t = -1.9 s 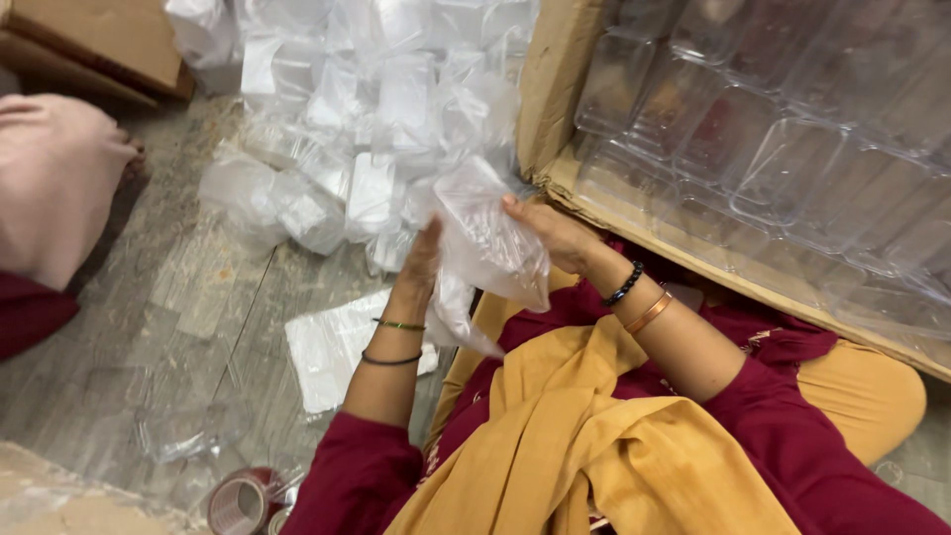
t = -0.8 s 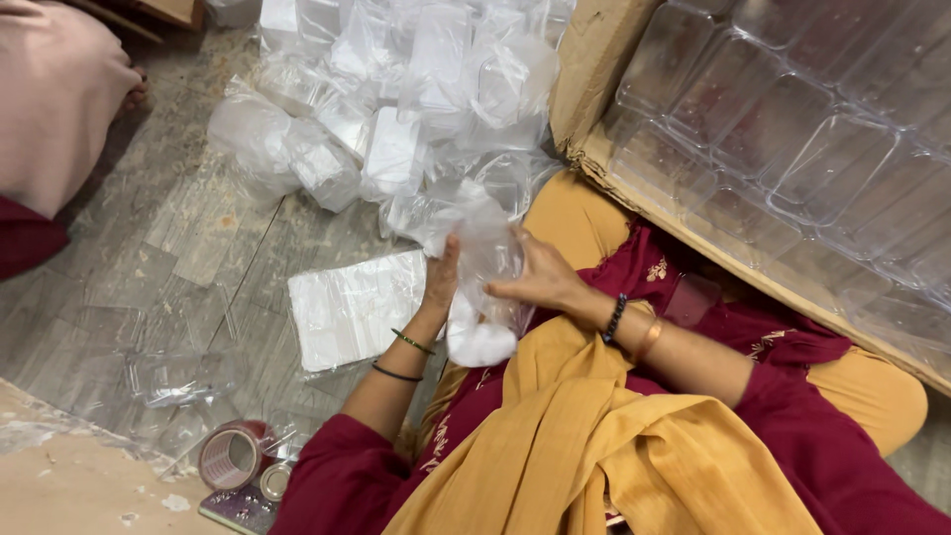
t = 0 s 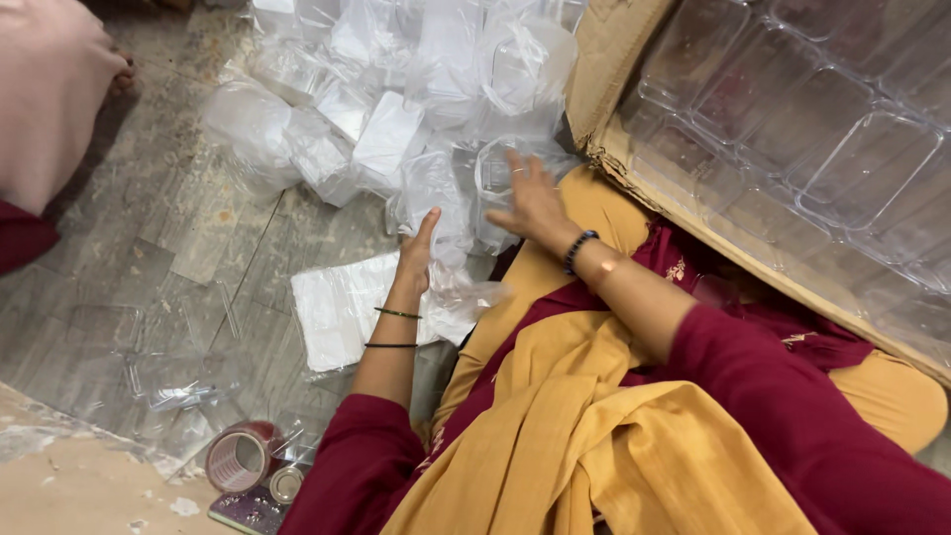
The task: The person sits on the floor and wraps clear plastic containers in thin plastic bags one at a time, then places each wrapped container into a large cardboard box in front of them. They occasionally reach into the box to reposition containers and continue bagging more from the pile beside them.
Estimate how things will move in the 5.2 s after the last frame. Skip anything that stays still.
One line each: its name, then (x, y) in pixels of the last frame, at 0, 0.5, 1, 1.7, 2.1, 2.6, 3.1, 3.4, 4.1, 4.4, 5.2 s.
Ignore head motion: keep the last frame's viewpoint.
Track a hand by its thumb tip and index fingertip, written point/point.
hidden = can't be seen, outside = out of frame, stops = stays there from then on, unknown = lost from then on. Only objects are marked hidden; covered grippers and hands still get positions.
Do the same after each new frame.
bunch of thin plastic bags: (458, 302) (468, 281) (471, 276) (472, 270) (477, 193) (471, 97) (492, 12) (476, 21) (309, 236) (385, 172) (440, 50)
bagged clear plastic container: (435, 196) (440, 174) (444, 136) (445, 125) (431, 47) outside outside outside hidden hidden hidden
bagged clear plastic container: (511, 178) (507, 194) (536, 156) (519, 140) (520, 43) outside outside outside hidden hidden hidden
bagged clear plastic container: (386, 140) (386, 140) (386, 140) (386, 140) (386, 140) (386, 140) (386, 140) (386, 140) (374, 137) (411, 62) outside
bagged clear plastic container: (250, 125) (250, 125) (250, 125) (250, 125) (250, 125) (250, 125) (250, 125) (250, 125) (258, 135) (331, 71) outside
bagged clear plastic container: (322, 158) (322, 158) (322, 158) (322, 158) (322, 158) (322, 158) (322, 158) (322, 158) (314, 176) (370, 116) outside
left hand: (437, 205)/(429, 202) (441, 177)/(453, 180) (398, 181)/(437, 180) (436, 153)/(456, 164) (436, 78)/(470, 98) outside/(464, 24) outside outside (252, 133)/(220, 151) (335, 65)/(306, 85) outside
right hand: (484, 216)/(502, 142) (511, 224)/(507, 169) (465, 188)/(487, 145) (498, 173)/(544, 124) (477, 95)/(552, 73) outside outside outside (386, 141)/(426, 168) (403, 55)/(369, 90) outside

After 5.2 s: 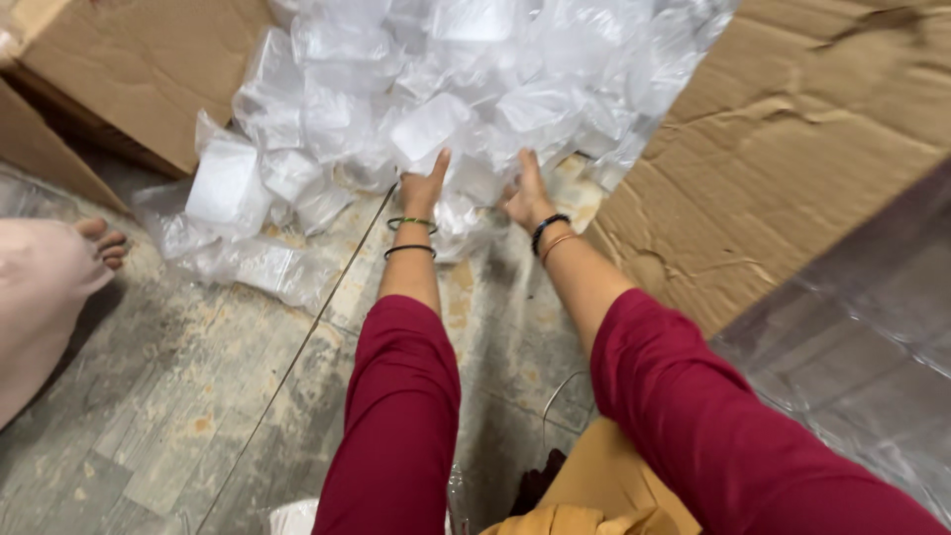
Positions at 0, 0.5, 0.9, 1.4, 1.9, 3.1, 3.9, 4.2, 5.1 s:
bunch of thin plastic bags: (461, 230) (477, 399) (518, 421) (919, 509) (642, 493) outside (625, 524) outside outside
clear lidded plastic container: hidden hidden hidden hidden outside outside (744, 488) (733, 505) outside
left hand: (465, 124)/(411, 158) (468, 322)/(474, 316) (538, 338)/(539, 335) (936, 450)/(946, 416) (672, 401)/(667, 420) outside/(911, 475) (738, 481)/(678, 394) (731, 471)/(694, 450) outside/(769, 455)
right hand: (519, 107)/(537, 125) (502, 403)/(500, 365) (806, 476)/(804, 451) outside/(886, 524) outside outside outside/(817, 499) outside/(818, 502) outside

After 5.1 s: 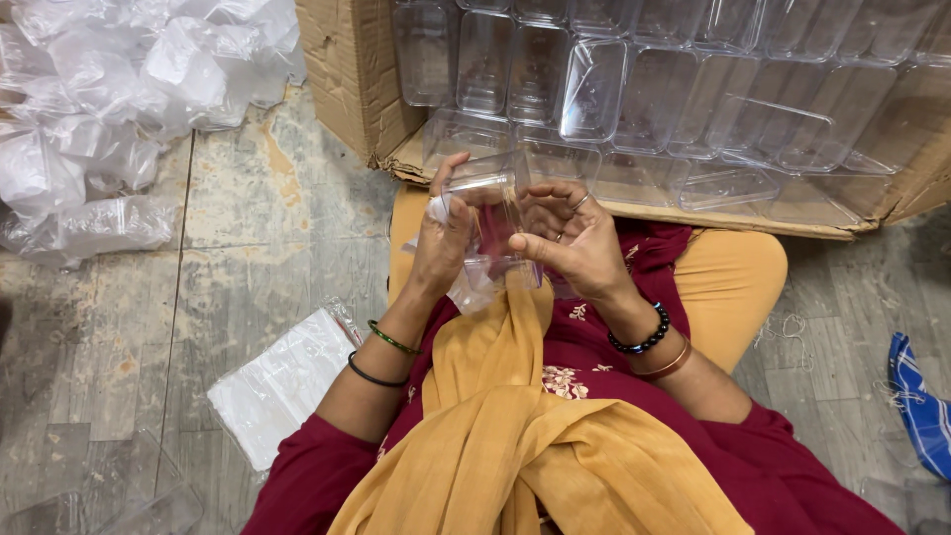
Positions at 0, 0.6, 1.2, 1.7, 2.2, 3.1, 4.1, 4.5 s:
bunch of thin plastic bags: (467, 282) (432, 284) (358, 272) (428, 286) (427, 286) (433, 178) (494, 233) (492, 245)
clear lidded plastic container: (493, 215) (469, 223) (447, 223) (457, 223) (452, 210) hidden hidden hidden
left hand: (460, 204)/(463, 151) (469, 204)/(438, 162) (476, 249)/(415, 176) (419, 210)/(437, 183) (443, 223)/(442, 188) (458, 85)/(445, 77) (494, 171)/(479, 192) (501, 180)/(486, 198)
right hand: (521, 244)/(530, 191) (479, 245)/(489, 181) (467, 283)/(480, 217) (476, 250)/(471, 201) (482, 257)/(489, 197) (548, 203)/(555, 179) (534, 175)/(531, 168) (536, 182)/(532, 181)

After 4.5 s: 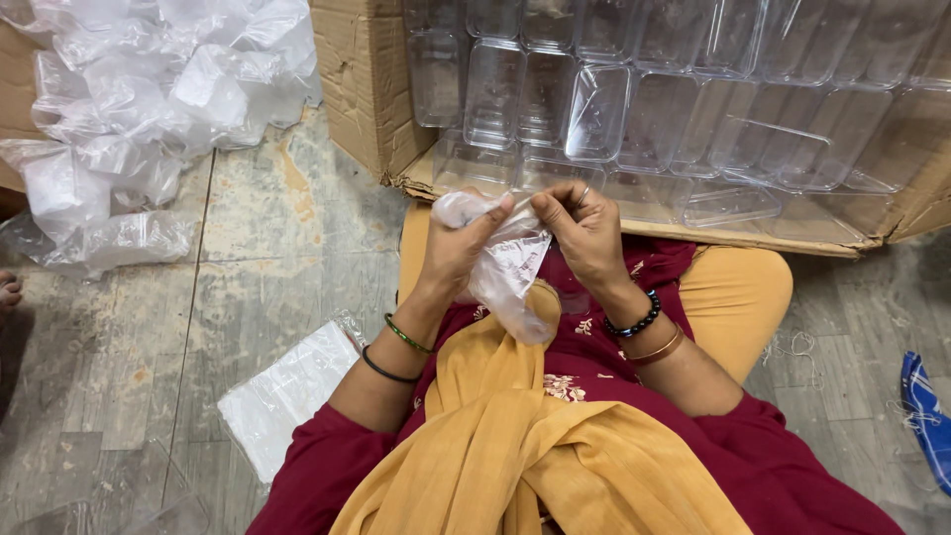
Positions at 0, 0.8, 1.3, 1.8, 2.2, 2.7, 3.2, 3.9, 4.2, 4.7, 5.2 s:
bunch of thin plastic bags: (499, 260) (497, 262) (499, 261) (508, 266) (509, 268) (477, 279) (481, 136) (385, 354) (367, 348) (344, 182) (461, 230)
bagged clear plastic container: hidden hidden hidden hidden hidden hidden (497, 62) (445, 311) (367, 243) (296, 163) (296, 163)
left hand: (508, 198)/(495, 215) (502, 212)/(502, 211) (502, 207)/(496, 222) (501, 210)/(500, 229) (504, 218)/(508, 221) (450, 214)/(470, 226) (465, 51)/(477, 29) (423, 283)/(427, 297) (334, 252)/(357, 267) (320, 148)/(323, 145) (417, 160)/(454, 155)
right hand: (543, 199)/(539, 199) (527, 209)/(522, 211) (536, 204)/(530, 224) (541, 202)/(539, 207) (543, 197)/(541, 205) (547, 196)/(546, 209) (531, 42)/(528, 72) (440, 245)/(445, 253) (427, 245)/(434, 238) (463, 222)/(467, 212) (490, 215)/(494, 192)

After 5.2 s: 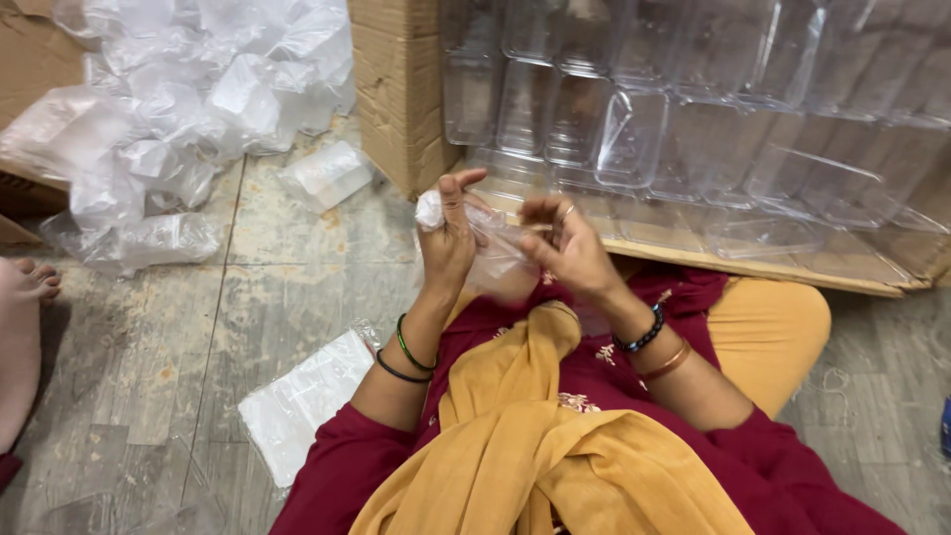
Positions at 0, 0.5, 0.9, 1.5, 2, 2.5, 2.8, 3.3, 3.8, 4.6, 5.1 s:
bunch of thin plastic bags: (487, 250) (533, 274) (580, 126) (410, 242) (409, 358) (358, 292) (393, 239) (481, 256) (524, 267) (542, 282) (642, 107)
bagged clear plastic container: hidden hidden hidden (464, 228) (472, 292) (337, 226) (340, 199) stops
left hand: (448, 180)/(484, 174) (525, 198)/(538, 218) outside (451, 188)/(480, 206) (433, 277)/(449, 299) (330, 211)/(334, 232) (346, 176)/(359, 168) (444, 175)/(472, 176) (535, 210)/(524, 204) (523, 213)/(536, 222) outside
right hand: (518, 237)/(522, 212) (587, 198)/(578, 210) (702, 16)/(701, 8) (515, 202)/(509, 218) (455, 248)/(459, 248) (484, 271)/(488, 267) (461, 245)/(471, 208) (505, 258)/(513, 228) (569, 210)/(562, 205) (620, 222)/(616, 227) outside

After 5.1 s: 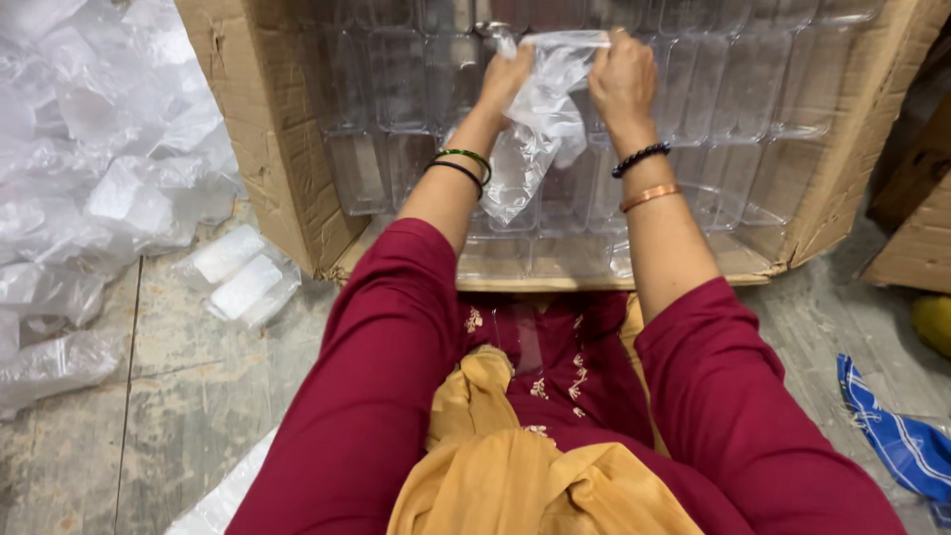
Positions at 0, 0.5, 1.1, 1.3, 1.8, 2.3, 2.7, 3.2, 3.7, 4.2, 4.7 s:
bunch of thin plastic bags: (520, 156) (390, 373) (329, 469) (327, 460) (297, 408) (352, 352) (407, 303) (475, 250) (397, 284) (418, 338) (418, 353)
bagged clear plastic container: (562, 67) (380, 295) (389, 404) (334, 345) (267, 334) stops
clear lidded plastic container: hidden hidden hidden hidden (621, 86) (621, 86) (635, 75) (608, 81) (439, 255) (464, 276) (455, 284)
left hand: (549, 9)/(553, 29) (339, 266)/(352, 255) (344, 388)/(371, 390) (305, 375)/(311, 365) (280, 340)/(248, 376) (357, 281)/(355, 282) (430, 211)/(429, 208) (508, 170)/(504, 168) (389, 212)/(406, 173) (393, 243)/(429, 211) (423, 269)/(417, 213)
right hand: (597, 15)/(604, 33) (424, 273)/(417, 275) (358, 336)/(366, 339) (360, 332)/(366, 326) (428, 249)/(430, 220) (583, 105)/(638, 68) (611, 65)/(628, 56) (570, 81)/(605, 51) (500, 265)/(490, 240) (480, 265)/(491, 235) (477, 286)/(489, 236)

